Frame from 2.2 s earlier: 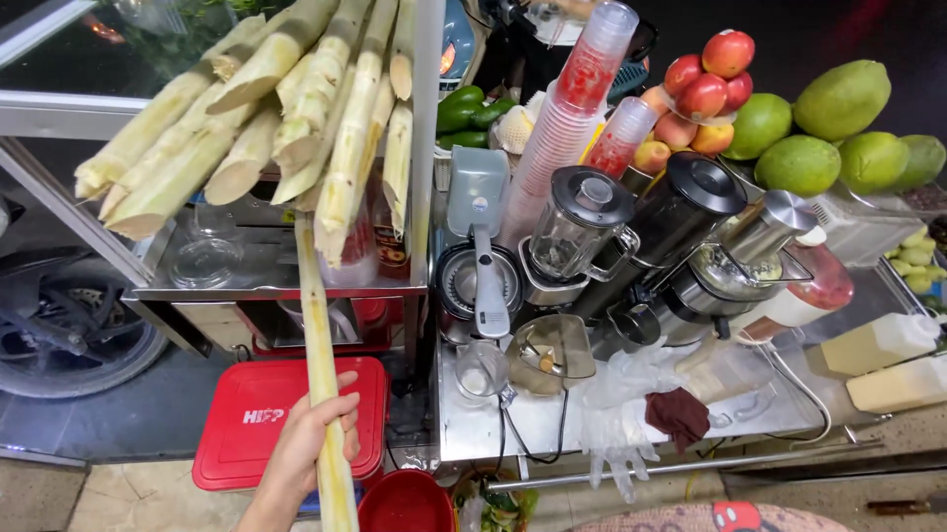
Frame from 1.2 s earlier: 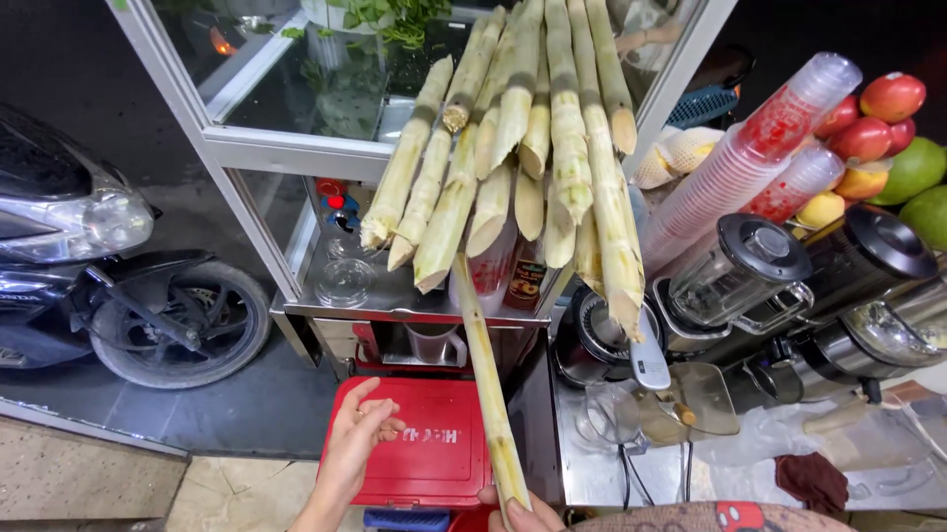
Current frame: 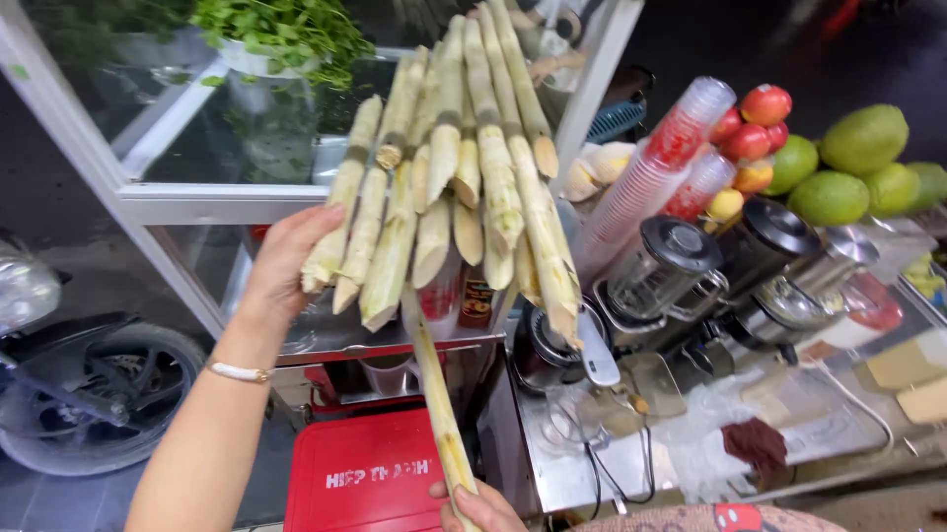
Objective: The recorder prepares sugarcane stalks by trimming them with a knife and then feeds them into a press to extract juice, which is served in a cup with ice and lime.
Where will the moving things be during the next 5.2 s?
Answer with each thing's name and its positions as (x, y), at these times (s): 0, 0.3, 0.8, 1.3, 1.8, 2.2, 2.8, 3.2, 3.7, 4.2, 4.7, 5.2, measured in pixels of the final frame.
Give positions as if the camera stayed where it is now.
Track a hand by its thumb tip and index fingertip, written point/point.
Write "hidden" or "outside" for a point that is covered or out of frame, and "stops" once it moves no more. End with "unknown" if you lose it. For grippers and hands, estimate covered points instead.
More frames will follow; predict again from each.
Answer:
thick pale sugarcane stalk: (343, 192) (329, 202) (295, 290) (341, 437) (371, 471) (380, 488) (383, 487) (326, 473) (363, 493) (395, 487) (406, 482) (411, 472)
knife with wooden handle: (633, 393) (633, 393) (633, 393) (632, 397) (673, 402) (595, 435) (424, 492) (420, 482) (396, 501) (387, 499) (386, 496) (394, 471)
left hand: (336, 212)/(356, 212) (311, 231)/(325, 233) (338, 434)/(334, 383) (368, 466)/(360, 451) (395, 477)/(386, 464) (396, 490)/(396, 475) (398, 490)/(398, 478) (343, 457)/(332, 454) (349, 463)/(347, 465) (381, 469)/(391, 467) stops
right hand: (463, 493)/(436, 495) (450, 498)/(428, 497) (536, 460)/(536, 443) (616, 399)/(629, 393) (694, 408)/(692, 413) (572, 458)/(574, 443) (425, 528)/(437, 513) (420, 513)/(422, 478) (404, 512)/(385, 494) (397, 500)/(386, 477) (393, 502)/(394, 460) (406, 489)/(399, 456)

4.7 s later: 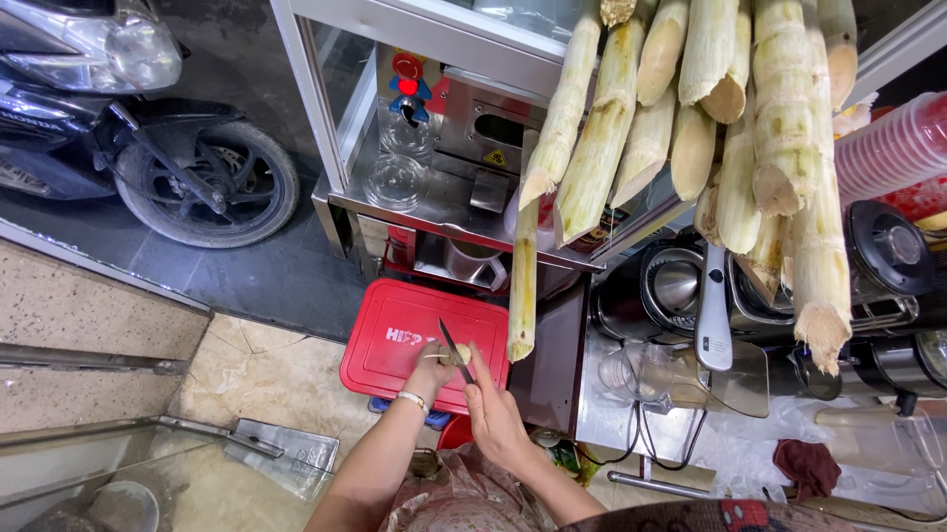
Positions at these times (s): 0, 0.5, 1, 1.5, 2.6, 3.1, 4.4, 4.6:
thick pale sugarcane stalk: (456, 356) (464, 350) (455, 361) (457, 336) (446, 353) (448, 334) (446, 318) (447, 320)
knife with wooden handle: (465, 372) (476, 353) (469, 370) (474, 350) (469, 356) (466, 338) (468, 310) (465, 309)
left hand: (440, 336)/(447, 336) (440, 334)/(446, 340) (487, 294)/(481, 262) (481, 271)/(469, 228) (473, 255)/(444, 202) (466, 264)/(446, 218) (452, 251)/(422, 210) (449, 245)/(419, 208)
right hand: (471, 381)/(476, 343) (484, 374)/(480, 341) (473, 385)/(469, 353) (471, 365)/(481, 356) (471, 355)/(481, 353) (470, 365)/(478, 360) (483, 330)/(484, 324) (471, 332)/(475, 325)

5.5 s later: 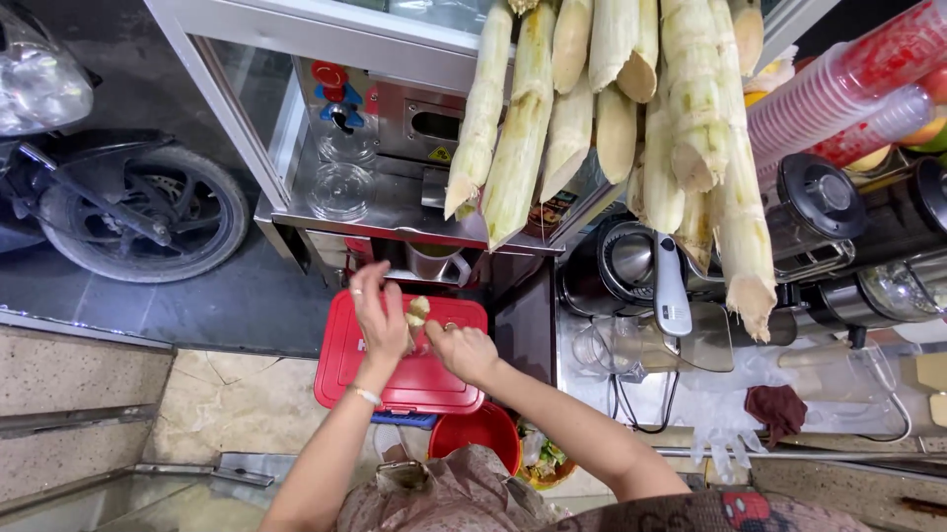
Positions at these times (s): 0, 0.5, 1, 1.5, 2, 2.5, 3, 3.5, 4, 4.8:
thick pale sugarcane stalk: (416, 321) (384, 344) (404, 357) (403, 370) (423, 357) (431, 376) (364, 381) (409, 401) (412, 268) (416, 203)
split half of a sugarcane stalk: hidden hidden hidden hidden hidden hidden (502, 360) (466, 346) (377, 398) (363, 365)
knife with wooden handle: (425, 322) (466, 380) (458, 357) (432, 446) stops
left hand: (397, 284)/(385, 265) (389, 325)/(365, 306) (412, 364)/(397, 337) (421, 367)/(411, 350) (427, 368)/(419, 340) (433, 354)/(419, 346) (288, 359)/(296, 362) (430, 416)/(425, 382) (404, 359)/(397, 355) (424, 270)/(416, 279)
right hand: (436, 341)/(439, 331) (473, 382)/(489, 381) (442, 373)/(472, 344) (420, 366)/(410, 352) (441, 332)/(436, 333) (461, 299)/(445, 322) (568, 290)/(557, 296) (525, 233)/(503, 259) (424, 342)/(402, 344) (412, 331)/(400, 326)

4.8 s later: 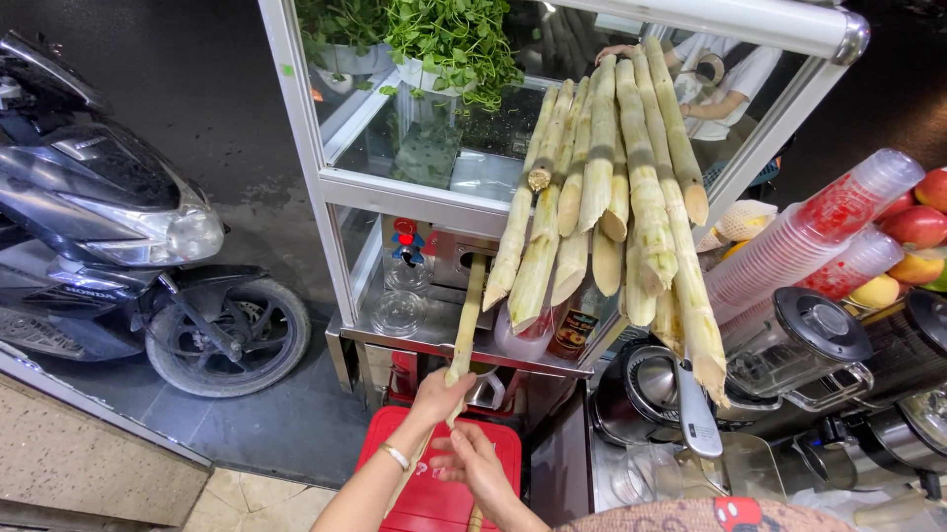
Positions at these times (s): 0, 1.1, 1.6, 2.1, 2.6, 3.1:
thick pale sugarcane stalk: (468, 318) (482, 302) hidden hidden hidden hidden
split half of a sugarcane stalk: (410, 465) (459, 440) (487, 414) (488, 394) (494, 370) (483, 366)
left hand: (471, 376)/(463, 385) (503, 328)/(485, 304) (488, 321)/(485, 321) (487, 321)/(481, 315) (481, 317)/(483, 313) (479, 315)/(479, 316)
right hand: (459, 430)/(447, 427) (451, 476)/(442, 472) (477, 436)/(472, 432) (483, 411)/(473, 403) (489, 360)/(484, 354) (487, 335)/(478, 341)

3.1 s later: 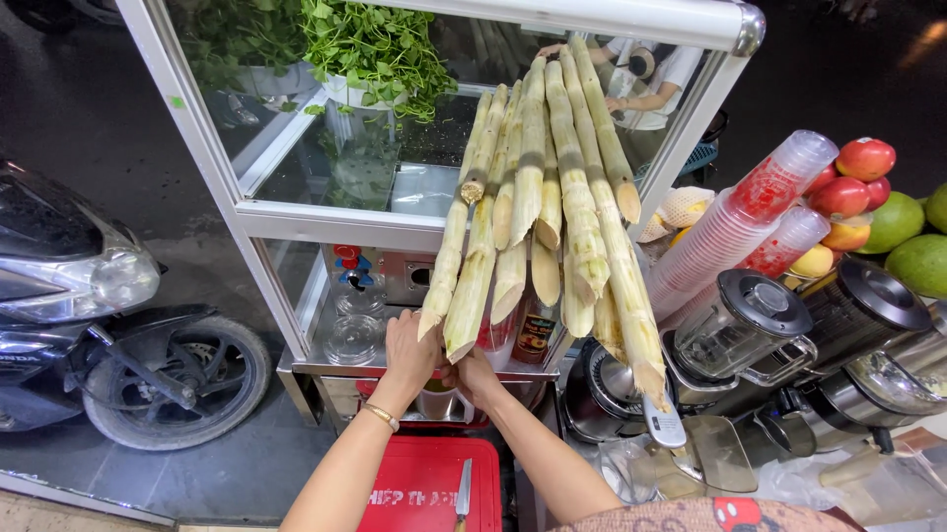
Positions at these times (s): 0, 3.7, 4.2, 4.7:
thin sugarcane stalk with a blunt end: (487, 143) (390, 504) (381, 487) (373, 470)
left hand: (436, 326)/(436, 326) (409, 482)/(401, 486) (402, 467)/(397, 475) (408, 452)/(394, 464)

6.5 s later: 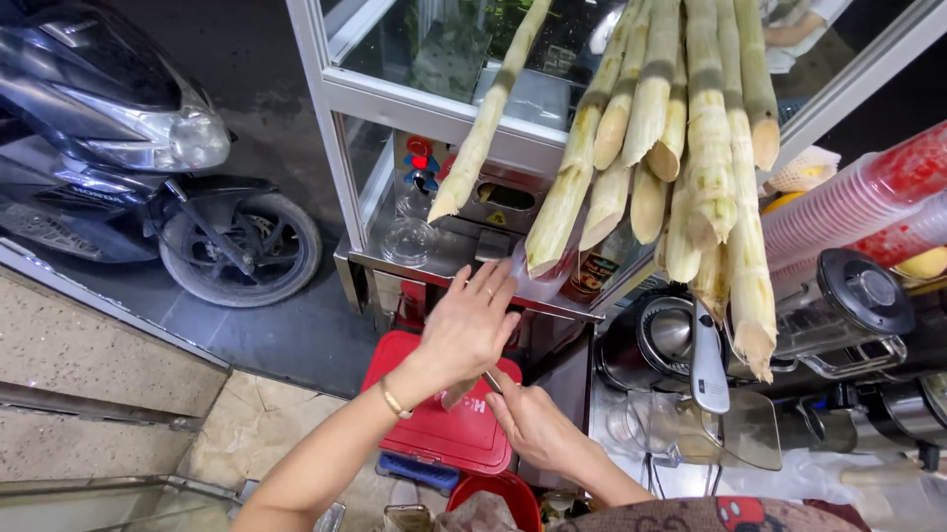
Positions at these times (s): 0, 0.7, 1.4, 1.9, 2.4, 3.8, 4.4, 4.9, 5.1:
knife with wooden handle: (493, 381) (494, 367) (495, 373) (506, 381) (511, 365) (500, 300) (506, 269) (492, 311) (592, 392)
thin sugarcane stalk with a blunt end: (459, 390) (469, 367) (470, 373) (475, 387) (482, 367) (475, 338) stops
left hand: (503, 301)/(505, 271) (516, 291)/(499, 228) (523, 286)/(503, 232) (529, 281)/(506, 227) (521, 293)/(497, 238) (496, 241)/(464, 199) (505, 274)/(494, 259) (486, 297)/(480, 291) (460, 302)/(453, 301)
right hand: (491, 391)/(488, 352) (499, 398)/(498, 358) (499, 385)/(498, 353) (505, 388)/(517, 385) (512, 376)/(524, 378) (504, 311)/(520, 306) (505, 282)/(517, 274) (495, 330)/(506, 333) (601, 424)/(596, 412)

